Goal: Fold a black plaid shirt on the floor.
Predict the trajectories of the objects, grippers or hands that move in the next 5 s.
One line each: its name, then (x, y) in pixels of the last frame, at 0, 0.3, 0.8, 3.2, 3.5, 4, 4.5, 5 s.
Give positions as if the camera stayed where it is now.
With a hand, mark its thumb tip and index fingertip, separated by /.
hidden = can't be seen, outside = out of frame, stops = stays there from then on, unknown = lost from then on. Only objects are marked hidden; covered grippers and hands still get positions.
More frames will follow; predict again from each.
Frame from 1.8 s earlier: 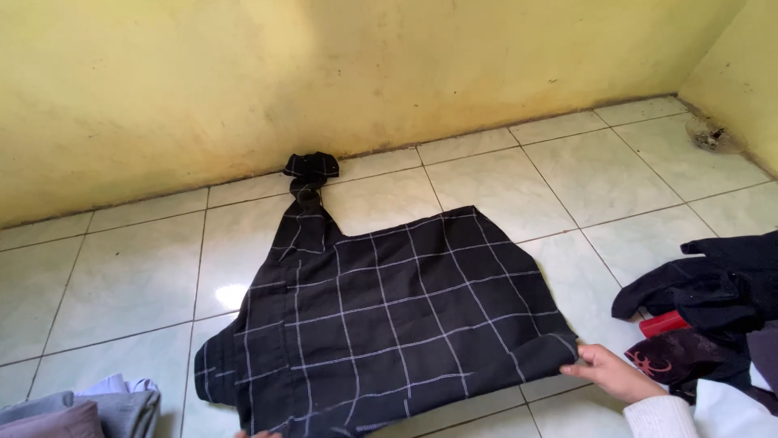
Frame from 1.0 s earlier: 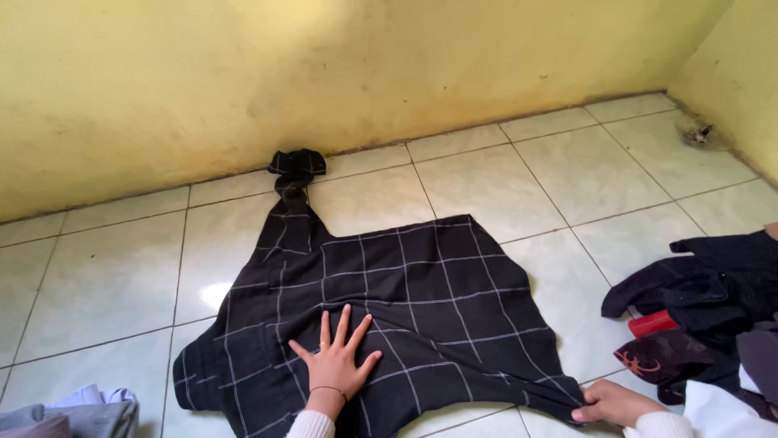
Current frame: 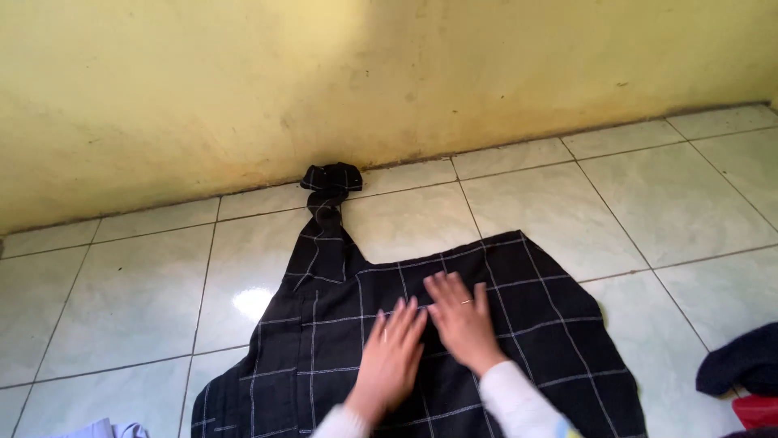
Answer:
black plaid shirt: (419, 353) (417, 349) (420, 360) (421, 392) (408, 375) (413, 342) (415, 342) (419, 349)
left hand: (420, 352)/(418, 315) (382, 300)/(372, 263) (382, 433)/(372, 377) outside (157, 289)/(209, 264) (284, 429)/(255, 404) outside/(245, 433) outside
right hand: (435, 307)/(432, 276) (489, 282)/(491, 253) (514, 377)/(514, 338) outside (607, 355)/(609, 346) (605, 364)/(620, 350) (624, 380)/(622, 374) (621, 380)/(627, 368)

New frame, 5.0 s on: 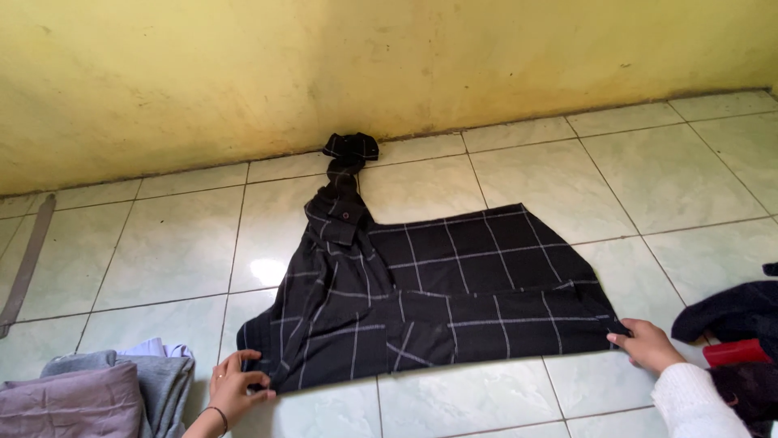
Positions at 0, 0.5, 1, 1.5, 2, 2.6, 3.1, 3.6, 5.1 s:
black plaid shirt: (425, 302) (421, 303) (415, 307) (421, 328) (406, 332) (398, 336) (391, 352) (407, 343) (404, 314)
left hand: (272, 397)/(265, 386) (391, 399)/(383, 344) (335, 397)/(337, 354) (296, 411)/(310, 394) (350, 402)/(351, 356) (348, 410)/(350, 364) (340, 399)/(335, 357) (301, 387)/(300, 372) (350, 348)/(343, 315)
right hand: (605, 335)/(612, 327) (431, 365)/(426, 328) (571, 336)/(597, 307) (603, 354)/(619, 339) (349, 243)/(364, 225) (362, 164)/(363, 173) (490, 244)/(484, 241) (577, 307)/(572, 303) (464, 315)/(469, 289)

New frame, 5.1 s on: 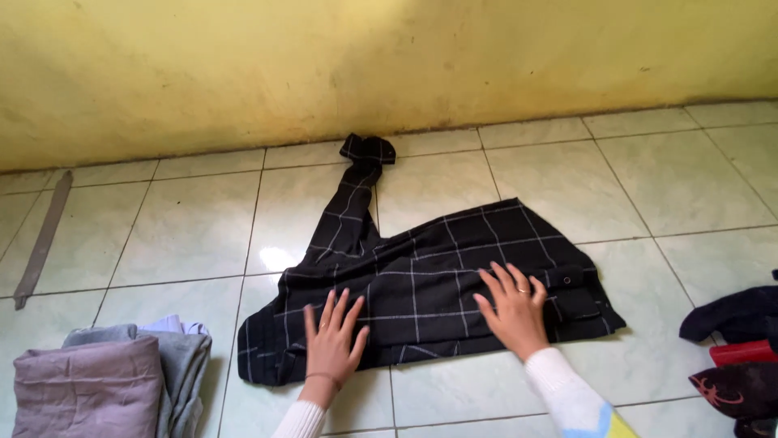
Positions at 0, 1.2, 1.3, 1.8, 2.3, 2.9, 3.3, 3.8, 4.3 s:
black plaid shirt: (419, 298) (420, 303) (419, 302) (418, 303) (411, 310) (386, 274) (396, 270) (396, 291) (429, 319)
left hand: (366, 330)/(360, 297) (362, 342)/(352, 306) (381, 357)/(370, 316) (369, 382)/(363, 335) (355, 335)/(344, 295) (351, 300)/(354, 279) (363, 311)/(349, 273) (359, 316)/(348, 276) (341, 319)/(332, 294)
right hand: (478, 301)/(483, 276) (501, 302)/(516, 272) (473, 312)/(483, 280) (489, 333)/(493, 292) (441, 241)/(450, 236) (382, 155)/(389, 144) (396, 104)/(399, 99) (449, 57)/(450, 42) unknown

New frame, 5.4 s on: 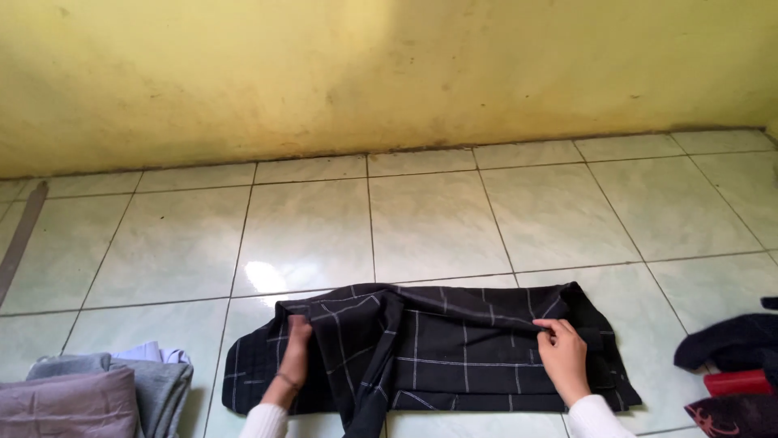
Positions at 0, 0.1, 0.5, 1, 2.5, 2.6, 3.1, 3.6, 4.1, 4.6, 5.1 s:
black plaid shirt: (432, 347) (436, 352) (440, 358) (433, 364) (430, 363) (430, 367) (430, 382) (433, 379) (429, 383) (427, 381) (412, 391)
left hand: (305, 326)/(317, 320) (302, 328)/(322, 325) (302, 361)/(300, 348) (294, 394)/(294, 386) (265, 409)/(273, 389) (263, 424)/(268, 414) (263, 433)/(260, 426) (284, 420)/(290, 393) (280, 421)/(293, 403) (281, 437)/(278, 425) (287, 427)/(297, 403)
right hand: (546, 324)/(541, 315) (548, 327)/(543, 321) (565, 339)/(573, 337) (557, 345)/(567, 341) (614, 396)/(606, 384) (618, 409)/(610, 399) (612, 427)/(611, 420) (608, 423)/(610, 411) (616, 422)/(612, 412) (476, 415)/(474, 367) (365, 308)/(349, 300)

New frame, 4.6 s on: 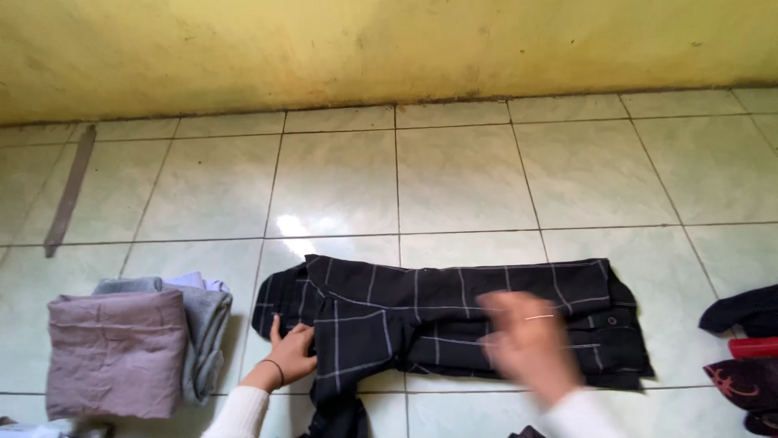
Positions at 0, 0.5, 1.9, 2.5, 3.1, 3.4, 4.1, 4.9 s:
black plaid shirt: (444, 322) (430, 326) (437, 307) (433, 307) (441, 316) (441, 317) (445, 316) (445, 308)
left hand: (311, 359)/(308, 350) (316, 352)/(325, 333) (327, 351)/(321, 340) (316, 345)/(318, 343) (316, 362)/(313, 354) (297, 377)/(297, 367) (313, 381)/(307, 371) (375, 312)/(372, 290)
right hand: (489, 346)/(490, 303) (391, 243)/(376, 235) (614, 352)/(636, 347) (618, 363)/(616, 359) (626, 381)/(618, 368) (624, 381)/(622, 372) (627, 369)/(645, 353) (501, 256)/(502, 246)

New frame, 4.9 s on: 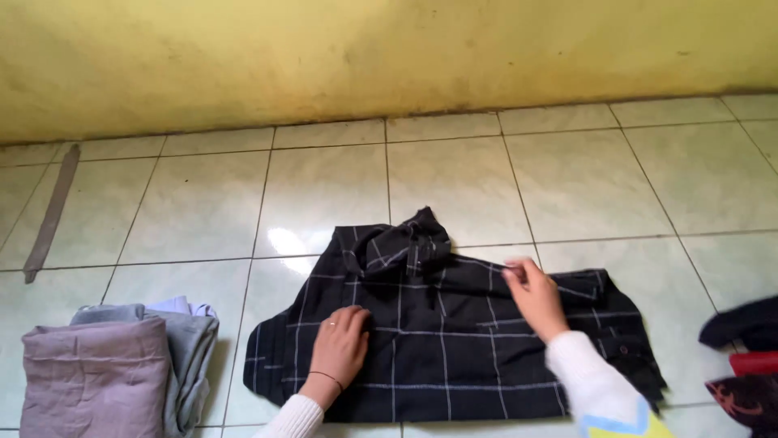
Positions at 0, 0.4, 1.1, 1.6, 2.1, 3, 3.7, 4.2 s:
black plaid shirt: (444, 335) (438, 348) (453, 363) (464, 361) (446, 358) (445, 346) (461, 350) (463, 357)
left hand: (369, 341)/(366, 317) (365, 340)/(363, 306) (333, 361)/(339, 341) (292, 314)/(299, 309) (302, 307)/(286, 308) (293, 297)/(267, 288) (261, 344)/(269, 332) (302, 407)/(313, 373)
right hand: (502, 279)/(503, 268) (413, 277)/(414, 276) unknown

